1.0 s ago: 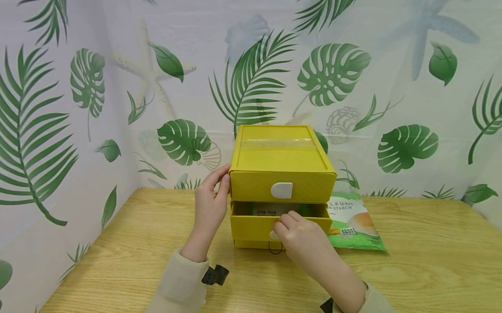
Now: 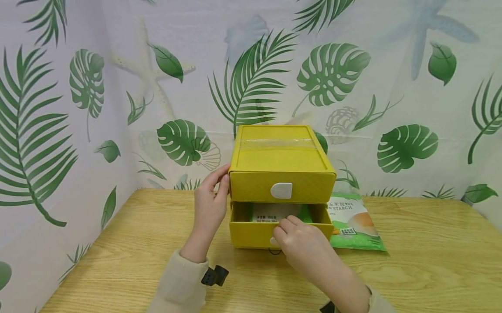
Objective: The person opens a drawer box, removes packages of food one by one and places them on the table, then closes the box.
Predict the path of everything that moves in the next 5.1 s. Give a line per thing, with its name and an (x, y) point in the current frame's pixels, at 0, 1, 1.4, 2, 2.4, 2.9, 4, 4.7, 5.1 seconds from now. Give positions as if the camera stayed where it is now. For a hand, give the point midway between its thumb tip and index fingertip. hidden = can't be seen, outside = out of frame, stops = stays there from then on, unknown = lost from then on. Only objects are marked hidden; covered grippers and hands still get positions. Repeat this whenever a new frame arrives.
yellow plastic drawer: (271, 225) (272, 228) (272, 229) (275, 232) (276, 236) (277, 239) (283, 245) (285, 249) (285, 251)
right hand: (283, 231) (283, 235) (284, 236) (283, 239) (285, 242) (285, 246) (291, 257) (295, 263) (295, 265)

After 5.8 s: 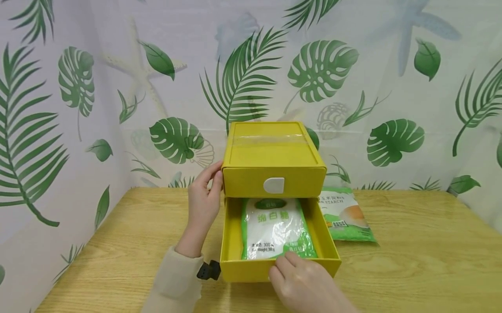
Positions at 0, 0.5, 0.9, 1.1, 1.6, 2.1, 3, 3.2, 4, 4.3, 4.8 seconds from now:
right hand: (287, 263) (279, 278) (275, 283) (275, 284) (273, 287) (277, 260) (288, 236) (290, 234) (296, 230) stops

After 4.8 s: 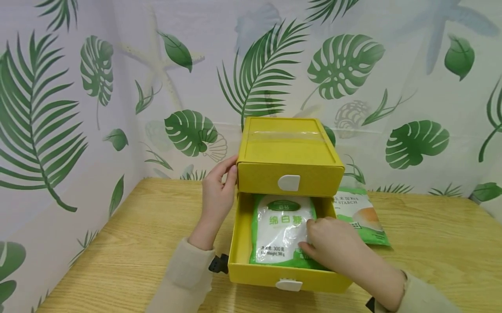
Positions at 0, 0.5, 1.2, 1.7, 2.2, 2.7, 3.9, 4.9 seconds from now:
green and white sugar bag: (285, 230) (283, 230) (273, 231) stops
right hand: (311, 234) (308, 233) (300, 231) (305, 230) (306, 236) (301, 237) (294, 230) (298, 215)

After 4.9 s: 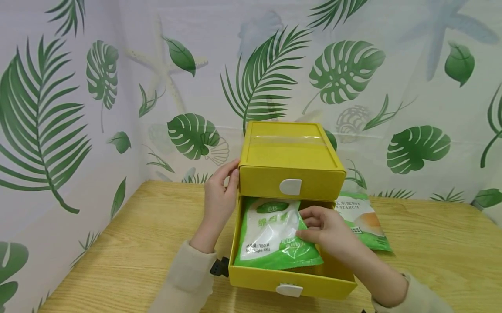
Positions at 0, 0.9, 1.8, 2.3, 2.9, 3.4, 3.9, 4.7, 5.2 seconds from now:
green and white sugar bag: (275, 233) (285, 232) (297, 235) (323, 229) (372, 217) (431, 212) (458, 214) (447, 224) (435, 230)
right hand: (300, 218) (308, 210) (321, 209) (347, 203) (401, 191) (458, 186) (476, 190) (461, 200) (446, 207)

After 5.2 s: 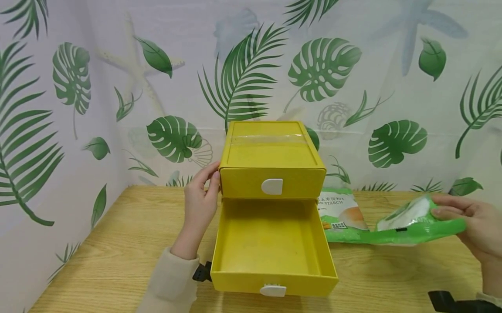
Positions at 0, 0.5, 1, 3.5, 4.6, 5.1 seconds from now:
green and white sugar bag: (413, 222) (411, 228) (408, 228) (409, 235) (402, 229) (401, 228)
right hand: (423, 199) (420, 205) (421, 208) (394, 245) (389, 240) unknown

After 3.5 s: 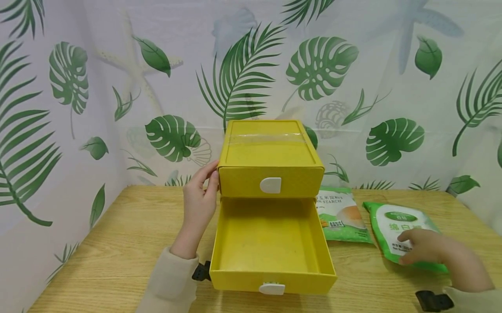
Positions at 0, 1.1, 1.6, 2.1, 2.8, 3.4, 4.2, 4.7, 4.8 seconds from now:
green and white sugar bag: (406, 232) (401, 227) (400, 226) (399, 224) (394, 217) (394, 215) stops

